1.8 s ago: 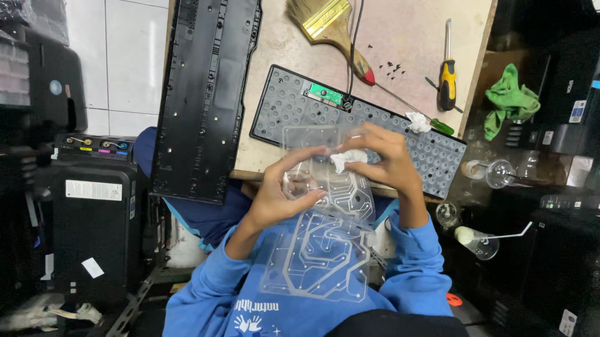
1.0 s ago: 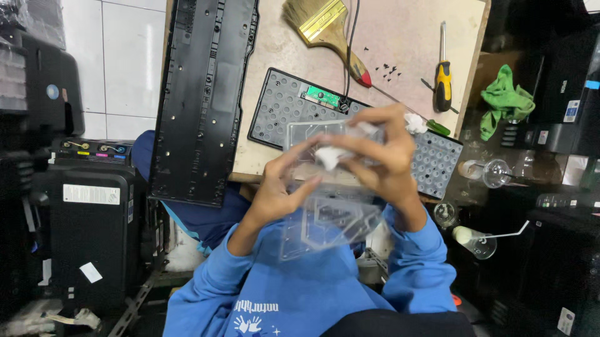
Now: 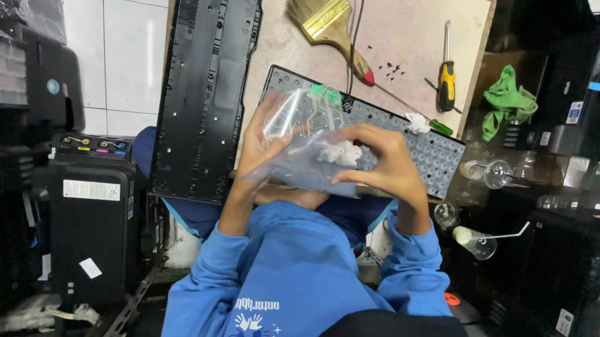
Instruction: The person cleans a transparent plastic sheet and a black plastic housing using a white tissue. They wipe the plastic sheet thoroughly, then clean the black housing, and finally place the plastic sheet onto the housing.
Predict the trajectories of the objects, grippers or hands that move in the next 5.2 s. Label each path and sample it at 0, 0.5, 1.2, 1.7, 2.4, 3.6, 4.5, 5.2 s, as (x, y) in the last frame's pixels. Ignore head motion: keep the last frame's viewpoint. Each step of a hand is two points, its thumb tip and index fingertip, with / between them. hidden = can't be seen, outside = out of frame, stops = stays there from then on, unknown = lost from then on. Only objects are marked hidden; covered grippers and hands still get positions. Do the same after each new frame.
transparent plastic circuit membrane sheet: (305, 150) (316, 136) (317, 164) (323, 173) (320, 183) (328, 184) (340, 213) (327, 195)
crumpled white tissue: (342, 154) (350, 141) (360, 146) (370, 131) (382, 149) (359, 268) (354, 159) (369, 142)
left hand: (290, 138)/(276, 95) (297, 173)/(258, 102) (316, 187)/(268, 124) (313, 197)/(275, 133) (307, 204)/(275, 135) (318, 197)/(313, 143) (327, 208)/(330, 152) (317, 200)/(316, 143)
right hand: (324, 181)/(328, 141) (339, 148)/(341, 136) (344, 151)/(354, 130) (364, 146)/(373, 129) (385, 159)/(374, 139) (379, 277)/(361, 267) (346, 165)/(352, 154) (351, 141)/(355, 140)

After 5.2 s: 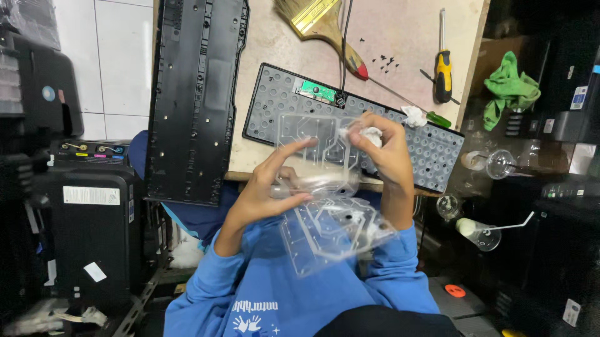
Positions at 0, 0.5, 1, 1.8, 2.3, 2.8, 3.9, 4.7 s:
transparent plastic circuit membrane sheet: (323, 192) (317, 183) (309, 188) (326, 187) (328, 188) (319, 197) (336, 225) (335, 229)
crumpled white tissue: (366, 137) (362, 158) (363, 168) (375, 145) (369, 126) (333, 158) (328, 167) (433, 154)
left hand: (313, 197)/(310, 139) (296, 168)/(290, 137) (288, 156)/(279, 158) (314, 186)/(305, 178) (317, 188)/(316, 188) (313, 187)/(314, 180) (327, 214)/(329, 209) (313, 221)/(317, 219)
right hand: (346, 136)/(351, 135) (348, 159)/(353, 166) (337, 170)/(338, 168) (355, 150)/(370, 153) (339, 145)/(381, 121) (346, 173)/(324, 171) (329, 169)/(320, 154) (446, 156)/(424, 145)

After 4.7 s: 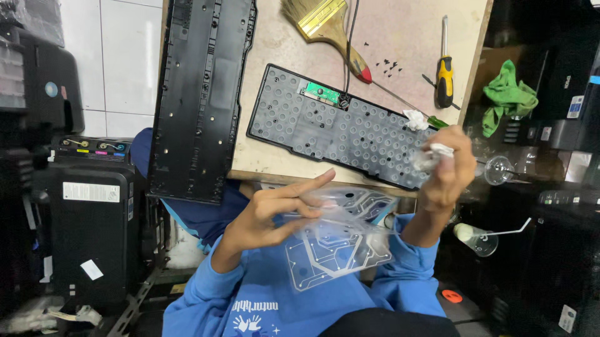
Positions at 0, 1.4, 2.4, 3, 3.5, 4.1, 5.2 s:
transparent plastic circuit membrane sheet: (337, 229) (343, 226) (331, 235) (324, 240) (330, 229) (334, 227) (330, 198)
crumpled white tissue: (433, 157) (362, 161) (334, 198) (385, 156) (378, 164) (361, 179) (395, 152)
left hand: (317, 221)/(320, 219) (324, 216)/(333, 215) (324, 220)/(322, 219) (326, 219)/(333, 218) (322, 214)/(326, 209) (316, 212)/(322, 209) (310, 189)/(320, 192)
right hand: (446, 160)/(425, 148) (349, 159)/(341, 150) (343, 208)/(334, 192) (376, 157)/(369, 157) (380, 158)/(354, 146) (353, 178)/(336, 158) (401, 145)/(379, 131)

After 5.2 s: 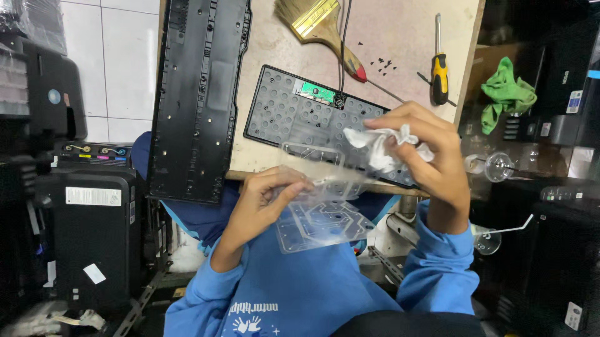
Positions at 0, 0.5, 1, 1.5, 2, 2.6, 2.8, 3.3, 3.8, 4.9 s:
transparent plastic circuit membrane sheet: (323, 195) (326, 199) (323, 205) (324, 200) (318, 202) (323, 218) (324, 218) (339, 226) (333, 215) (347, 207)
crumpled white tissue: (384, 146) (322, 162) (327, 177) (355, 187) (436, 163) (291, 191) (293, 192) (324, 195) (338, 161) (358, 142)
left hand: (303, 186)/(313, 189) (306, 183)/(309, 183) (304, 182)/(312, 188) (302, 176)/(312, 188) (292, 183)/(303, 195) (306, 192)/(295, 199) (312, 188)/(302, 202) (328, 202)/(321, 211) (329, 185)/(323, 198) (323, 188)/(333, 203)
right hand: (389, 139)/(369, 126) (331, 161)/(313, 138) (324, 176)/(335, 180) (345, 184)/(356, 188) (448, 166)/(420, 147) (315, 175)/(308, 185) (308, 172)/(319, 179) (332, 179)/(347, 185) (330, 162)/(339, 170) (346, 140)/(335, 133)

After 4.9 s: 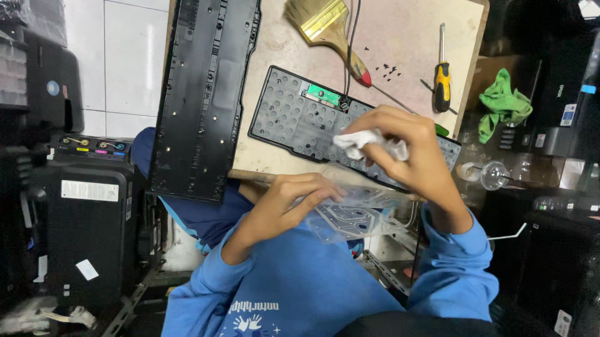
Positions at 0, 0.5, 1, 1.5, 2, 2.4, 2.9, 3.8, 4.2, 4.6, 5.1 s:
transparent plastic circuit membrane sheet: (354, 208) (348, 201) (352, 204) (351, 198) (323, 197) (337, 191) (337, 194) (331, 172) (331, 184) (321, 162) (328, 184)
crumpled white tissue: (367, 144) (328, 150) (346, 163) (374, 119) (319, 161) (348, 152) (416, 134) (382, 158) (411, 137) (379, 137) (383, 128)
left hand: (332, 189)/(340, 203) (328, 185)/(338, 196) (335, 191)/(343, 201) (328, 186)/(341, 196) (313, 177)/(316, 185) (322, 182)/(330, 194) (308, 179)/(324, 192) (311, 191)/(309, 145) (317, 216)/(313, 146) (261, 141)/(301, 156) (313, 208)/(307, 149)
right hand: (356, 142)/(345, 134) (324, 166)/(310, 161) (331, 167)/(317, 154) (372, 128)/(366, 105) (335, 197)/(316, 173) (350, 163)/(348, 162) (435, 129)/(426, 112) (400, 172)/(405, 144) (415, 144)/(429, 135) (388, 139)/(359, 135) (383, 159)/(380, 112)

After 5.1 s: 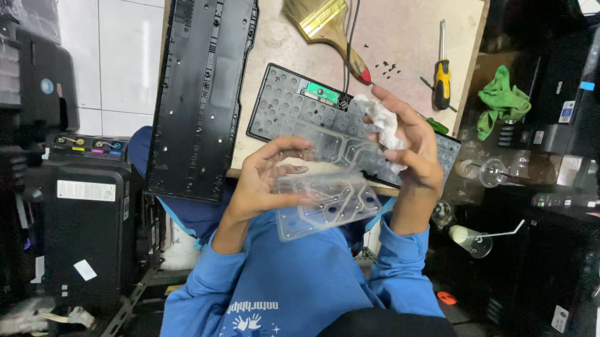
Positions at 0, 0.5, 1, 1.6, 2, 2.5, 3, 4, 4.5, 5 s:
transparent plastic circuit membrane sheet: (328, 183) (325, 185) (329, 197) (334, 209) (344, 215) (334, 208) (325, 206) (342, 205) (353, 183) (336, 196)
crumpled white tissue: (384, 125) (371, 159) (363, 162) (372, 173) (399, 152) (391, 146) (371, 156) (363, 162) (388, 147) (387, 161)
left hand: (313, 207)/(307, 147) (313, 209)/(306, 144) (320, 217)/(311, 151) (320, 197)/(317, 165) (332, 199)/(326, 162) (322, 188)/(312, 151) (301, 181)/(296, 143) (318, 187)/(301, 146) (325, 185)/(352, 169) (322, 176)/(347, 154)
right hand: (384, 156)/(381, 109) (386, 200)/(364, 132) (373, 183)/(355, 147) (351, 179)/(361, 176) (380, 149)/(379, 163) (373, 150)/(385, 132) (376, 147)/(372, 145) (357, 169)/(364, 150) (368, 142)/(385, 140) (380, 170)/(383, 175)

